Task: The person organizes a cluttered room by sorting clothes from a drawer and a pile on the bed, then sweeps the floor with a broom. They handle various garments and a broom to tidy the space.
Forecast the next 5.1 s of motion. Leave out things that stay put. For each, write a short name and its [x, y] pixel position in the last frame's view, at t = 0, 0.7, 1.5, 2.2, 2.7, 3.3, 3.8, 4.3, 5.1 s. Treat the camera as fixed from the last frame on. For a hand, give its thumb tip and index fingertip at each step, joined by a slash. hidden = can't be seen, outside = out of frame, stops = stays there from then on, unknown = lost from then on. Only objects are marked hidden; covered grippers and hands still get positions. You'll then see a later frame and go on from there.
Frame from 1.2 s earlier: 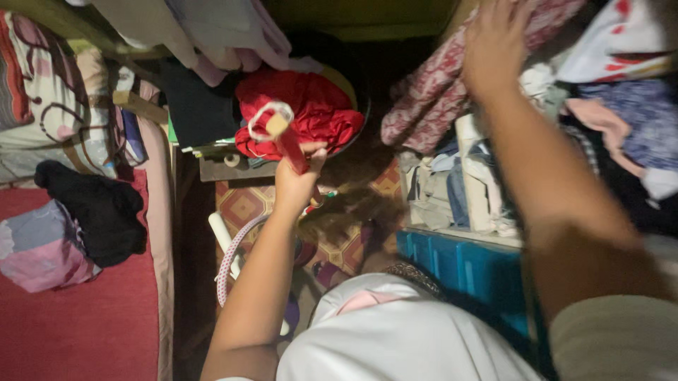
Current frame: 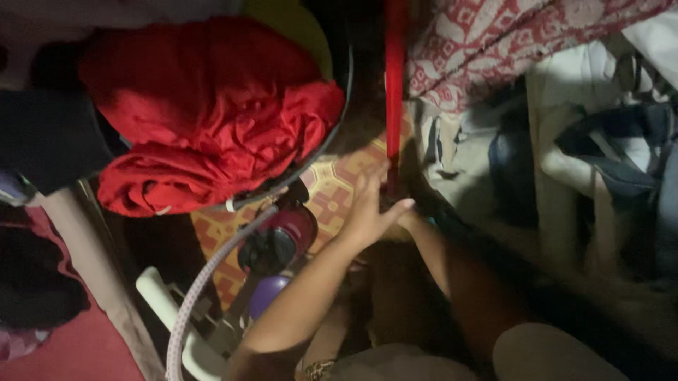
red-handled straw broom: [393, 153] [382, 141] [384, 172] [396, 248] [404, 225] [414, 239] [458, 284] [456, 366] outside
light pink garment: hidden hidden hidden [350, 171] [350, 171] [357, 193] [365, 249] [395, 376] outside
left hand: [408, 206]/[387, 168] [364, 241]/[358, 228] [335, 232]/[333, 238] [329, 258]/[327, 259] [356, 214]/[347, 202] [358, 219]/[351, 208] [387, 277]/[388, 270] [401, 351]/[401, 332] [423, 371]/[435, 363]
right hand: [401, 179]/[395, 153] [377, 133]/[389, 118] [380, 170]/[393, 146] [392, 271]/[404, 245] [390, 240]/[404, 223] [399, 261]/[410, 246] [424, 303]/[435, 297] [435, 364]/[434, 345] outside/[481, 377]

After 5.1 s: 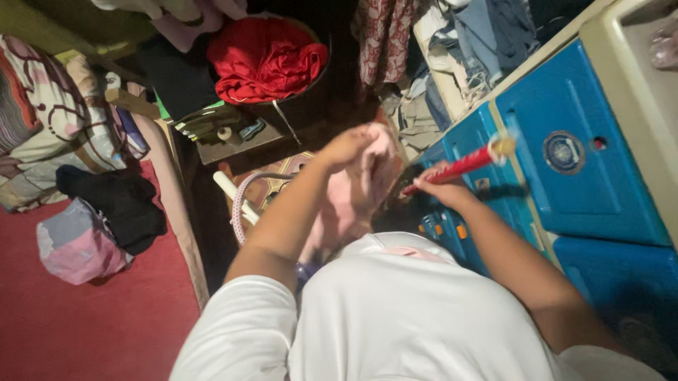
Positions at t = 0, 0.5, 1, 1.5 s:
red-handled straw broom: [435, 179] [464, 128] [430, 183] [410, 222]
light pink garment: [355, 190] [390, 163] [351, 149] [292, 59]
left hand: [376, 141]/[384, 142] [365, 164]/[374, 150] [332, 105]/[352, 119] outside
right hand: [417, 186]/[422, 176] [435, 136]/[435, 136] [420, 189]/[415, 185] [408, 214]/[405, 220]

